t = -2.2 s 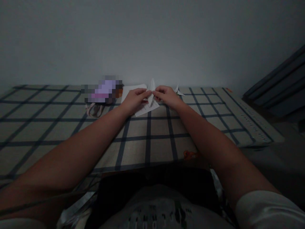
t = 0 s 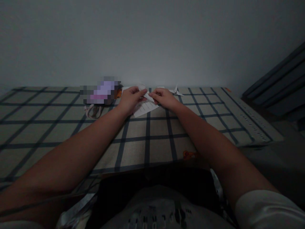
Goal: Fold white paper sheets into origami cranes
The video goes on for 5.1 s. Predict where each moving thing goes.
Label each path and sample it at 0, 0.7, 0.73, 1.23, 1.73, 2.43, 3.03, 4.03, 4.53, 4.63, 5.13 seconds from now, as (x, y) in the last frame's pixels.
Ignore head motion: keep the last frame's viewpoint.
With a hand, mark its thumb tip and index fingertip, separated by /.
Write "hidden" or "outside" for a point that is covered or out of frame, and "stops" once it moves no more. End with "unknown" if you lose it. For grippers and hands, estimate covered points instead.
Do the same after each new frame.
right hand: (149, 93)/(153, 99) (149, 96)/(152, 100) (149, 96)/(152, 100) (150, 96)/(152, 95) (149, 100)/(150, 97) (149, 97)/(149, 98) (150, 91)/(151, 91) stops

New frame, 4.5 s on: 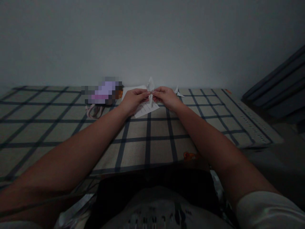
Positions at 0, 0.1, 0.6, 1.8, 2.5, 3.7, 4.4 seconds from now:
partly folded white paper crane: (151, 92) (151, 92) (150, 92) (151, 92) (153, 92) (155, 88) (157, 86)
left hand: (152, 92)/(150, 93) (152, 92)/(150, 93) (151, 91)/(150, 93) (151, 92)/(149, 93) (152, 94)/(147, 83) (156, 94)/(155, 99) (156, 96)/(159, 98)
right hand: (150, 91)/(154, 94) (150, 91)/(153, 94) (150, 91)/(152, 93) (150, 90)/(153, 95) (152, 90)/(155, 95) (153, 85)/(158, 92) (157, 83)/(161, 91)

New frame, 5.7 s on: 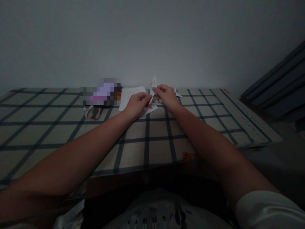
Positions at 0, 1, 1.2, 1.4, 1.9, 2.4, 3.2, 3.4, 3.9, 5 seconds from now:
partly folded white paper crane: (153, 89) (149, 95) (149, 96) (150, 98) (149, 100) (151, 98) (149, 93) stops
left hand: (154, 96)/(153, 100) (150, 92)/(147, 94) (151, 94)/(147, 96) (151, 95)/(148, 97) (149, 93)/(147, 91) (150, 94)/(148, 87) (147, 92)/(144, 86) (149, 92)/(146, 91) (151, 95)/(151, 93) (149, 95)/(145, 85)
right hand: (152, 87)/(157, 93) (150, 91)/(152, 94) (150, 91)/(152, 95) (150, 92)/(153, 95) (148, 94)/(151, 93) (151, 91)/(154, 90) (150, 91)/(151, 93) (152, 88)/(155, 91) (149, 91)/(152, 91) (150, 90)/(152, 89)

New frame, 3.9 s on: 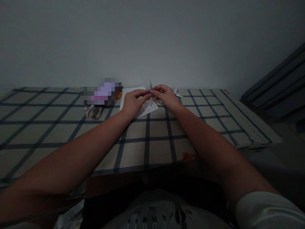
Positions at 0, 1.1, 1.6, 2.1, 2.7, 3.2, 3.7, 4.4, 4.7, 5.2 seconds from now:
left hand: (152, 95)/(151, 93) (149, 95)/(146, 85) (147, 95)/(148, 92) (150, 94)/(149, 93) (149, 92)/(147, 94) (147, 94)/(146, 94) (147, 95)/(146, 90) (149, 90)/(151, 92) (149, 94)/(151, 95) (151, 96)/(150, 98)

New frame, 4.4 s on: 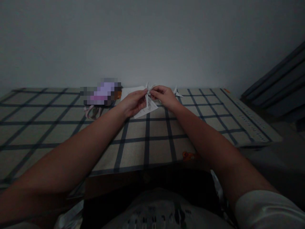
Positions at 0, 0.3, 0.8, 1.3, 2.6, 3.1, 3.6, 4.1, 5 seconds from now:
left hand: (148, 90)/(150, 92) (149, 93)/(150, 95) (151, 96)/(149, 98) (149, 95)/(149, 96) (148, 91)/(147, 93) (147, 91)/(147, 93) (148, 92)/(147, 94) (149, 92)/(146, 96) (146, 90)/(145, 89)

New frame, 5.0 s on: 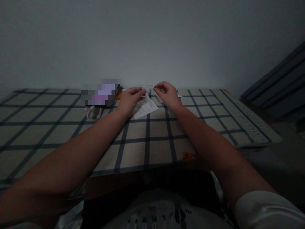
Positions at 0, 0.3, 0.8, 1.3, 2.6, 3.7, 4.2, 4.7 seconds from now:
right hand: (153, 89)/(154, 89) (148, 96)/(149, 97) (149, 96)/(149, 94) (150, 96)/(151, 94) (149, 93)/(150, 95) (149, 95)/(151, 88) (149, 92)/(152, 89) (150, 94)/(149, 86)

